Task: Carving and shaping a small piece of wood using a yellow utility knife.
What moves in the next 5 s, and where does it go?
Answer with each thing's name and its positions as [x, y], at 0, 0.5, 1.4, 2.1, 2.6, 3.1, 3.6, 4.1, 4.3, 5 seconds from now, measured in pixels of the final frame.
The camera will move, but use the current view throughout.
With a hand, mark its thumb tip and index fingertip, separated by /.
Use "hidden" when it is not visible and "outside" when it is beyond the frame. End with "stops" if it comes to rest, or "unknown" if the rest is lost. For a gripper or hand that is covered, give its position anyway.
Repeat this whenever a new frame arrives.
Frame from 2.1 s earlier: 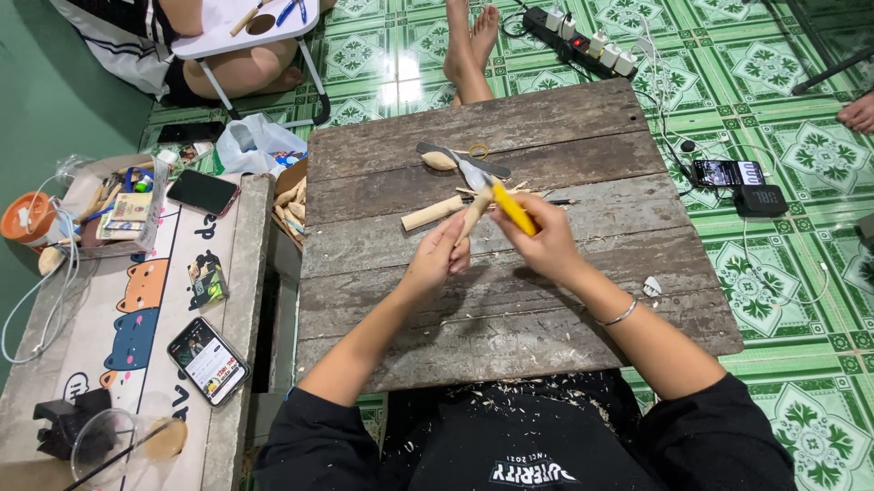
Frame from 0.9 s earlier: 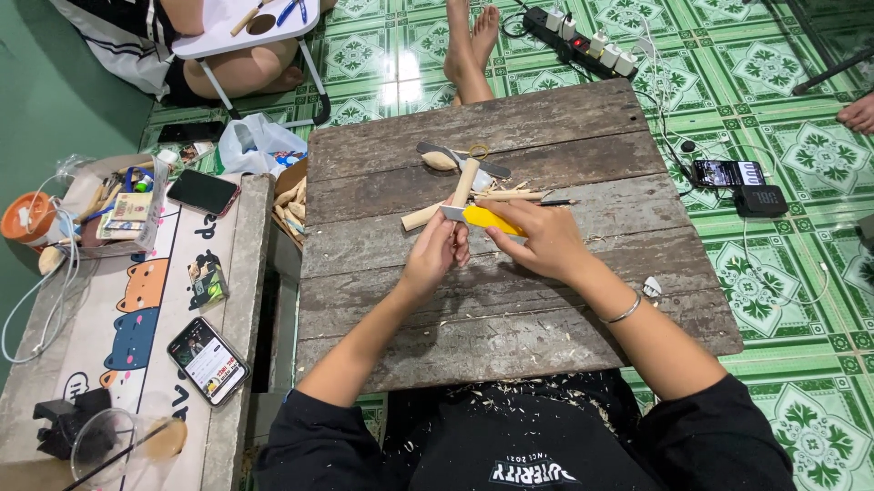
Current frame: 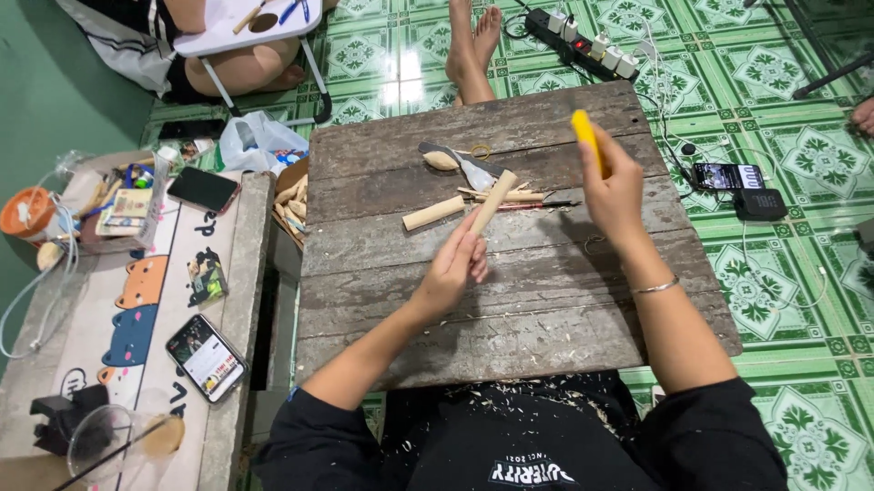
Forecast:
yellow utility knife: [587, 136] [493, 217] [501, 218] [498, 228] [492, 245] [489, 251] [486, 244] [483, 242] [481, 236] [482, 245]
whittled wooden dowel: [492, 203] [462, 193] [476, 197] [475, 205] [464, 227] [460, 232] [454, 225] [449, 223] stops
left hand: [470, 237]/[482, 206] [447, 222]/[453, 197] [453, 226]/[457, 202] [466, 237]/[472, 200] [479, 251]/[462, 207] [484, 249]/[465, 189] [483, 249]/[457, 179] [483, 230]/[452, 171] [478, 229]/[441, 174] [479, 249]/[448, 184]
right hand: [574, 146]/[580, 126] [487, 229]/[483, 206] [498, 235]/[506, 161] [490, 244]/[492, 173] [486, 261]/[477, 191] [485, 267]/[472, 197] [488, 263]/[485, 186] [481, 258]/[486, 187] [478, 248]/[481, 230] [483, 258]/[482, 241]

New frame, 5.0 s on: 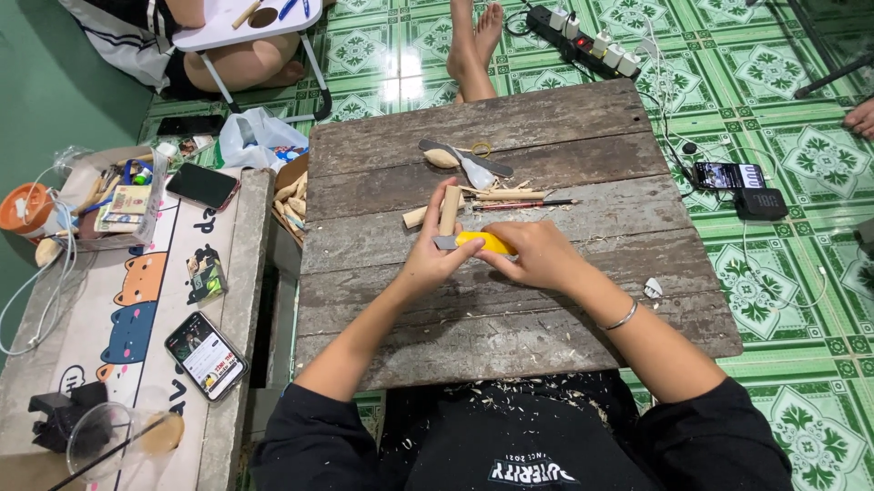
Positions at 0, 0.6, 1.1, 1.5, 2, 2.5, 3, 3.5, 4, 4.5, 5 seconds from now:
left hand: [478, 247]/[447, 181] [477, 231]/[436, 171] [482, 246]/[447, 178] [483, 248]/[452, 177] [484, 243]/[450, 171] [478, 229]/[439, 174] [482, 247]/[450, 181] [489, 240]/[453, 169] [482, 244]/[452, 180] [480, 228]/[445, 174] [478, 242]/[449, 177]

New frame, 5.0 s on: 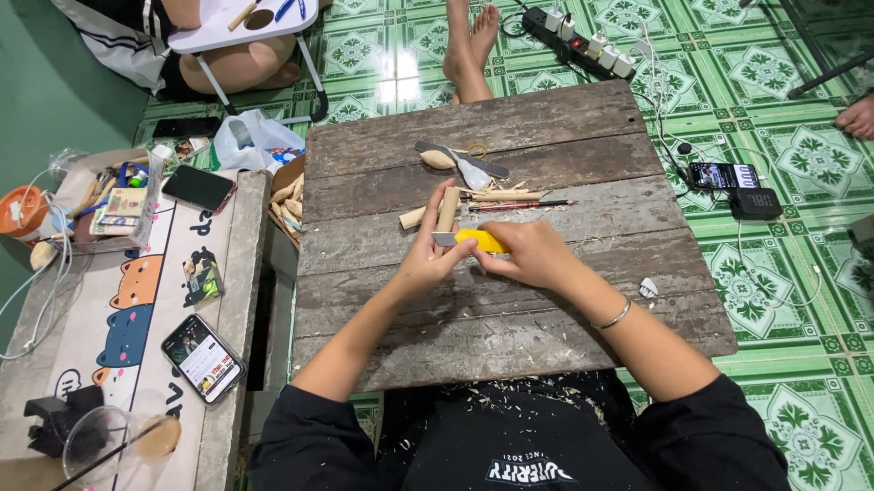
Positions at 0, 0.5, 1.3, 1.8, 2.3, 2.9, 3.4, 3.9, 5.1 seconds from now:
left hand: [474, 242]/[445, 178] [478, 243]/[442, 177] [478, 243]/[447, 173] [477, 223]/[446, 168] [480, 234]/[454, 175] [485, 238]/[455, 167] [472, 241]/[443, 179] [475, 230]/[445, 168] [471, 233]/[447, 182]

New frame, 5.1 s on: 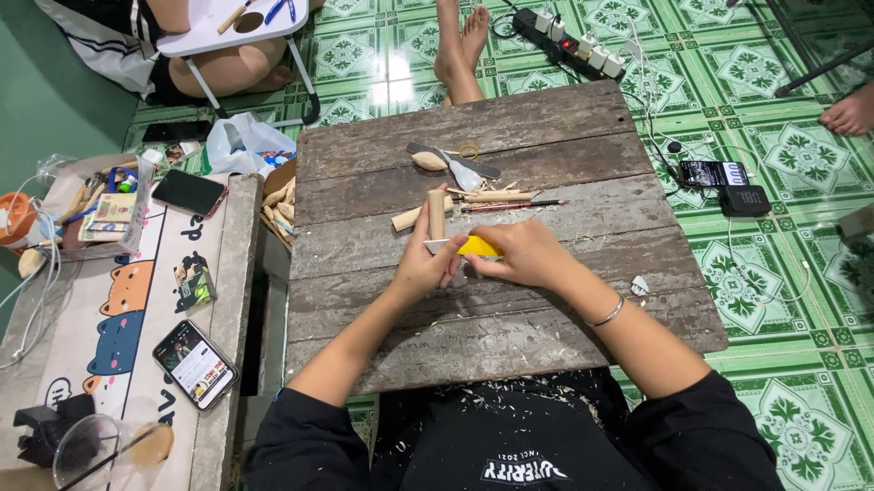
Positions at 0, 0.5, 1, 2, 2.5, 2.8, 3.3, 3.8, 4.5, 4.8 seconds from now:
yellow utility knife: [472, 245] [473, 238] [470, 232] [463, 231] [471, 233] [466, 225] [467, 228] [469, 231] [509, 195] [542, 168]
whittled wooden dowel: [437, 222] [446, 216] [443, 212] [439, 211] [444, 210] [442, 213] [439, 210] [439, 205] [472, 228] [490, 199]
left hand: [464, 234]/[440, 184] [469, 240]/[451, 195] [466, 239]/[445, 196] [462, 228]/[437, 192] [466, 239]/[441, 191] [465, 224]/[443, 192] [470, 227]/[446, 184] [472, 229]/[442, 179] [483, 259]/[484, 254] [449, 224]/[451, 197]
right hand: [468, 259]/[471, 240] [475, 253]/[475, 230] [480, 242]/[473, 220] [464, 246]/[463, 220] [474, 248]/[469, 224] [469, 242]/[467, 216] [472, 244]/[469, 218] [471, 244]/[469, 219] [481, 214]/[485, 204] [510, 188]/[511, 183]

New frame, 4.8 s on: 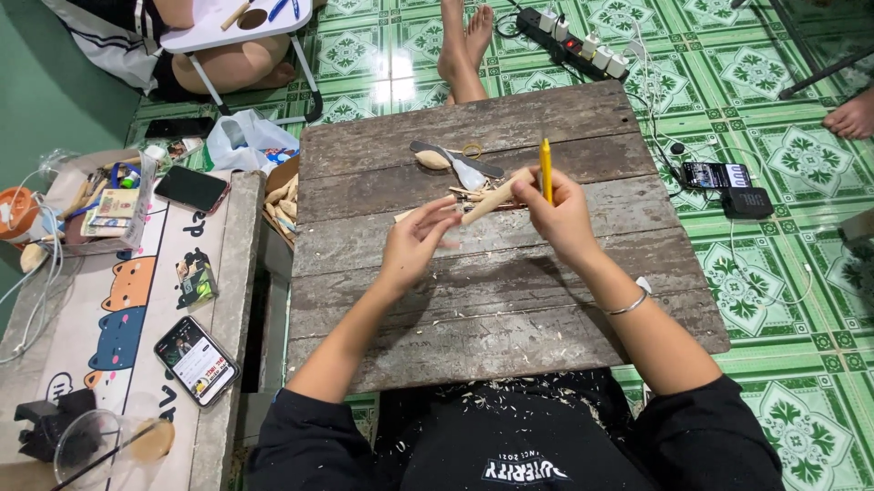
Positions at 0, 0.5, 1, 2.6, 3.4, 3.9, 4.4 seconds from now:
yellow utility knife: [546, 169] [492, 195] [469, 221] [493, 193] [507, 187] [502, 187] [523, 162]
whittled wooden dowel: [494, 199] [451, 217] [453, 188] [469, 242] [480, 237] [473, 238] [493, 223]
right hand: [514, 188]/[515, 184] [489, 212]/[488, 175] [476, 233]/[462, 210] [477, 217]/[486, 220] [487, 208]/[495, 215] [482, 204]/[492, 213] [510, 181]/[513, 201]

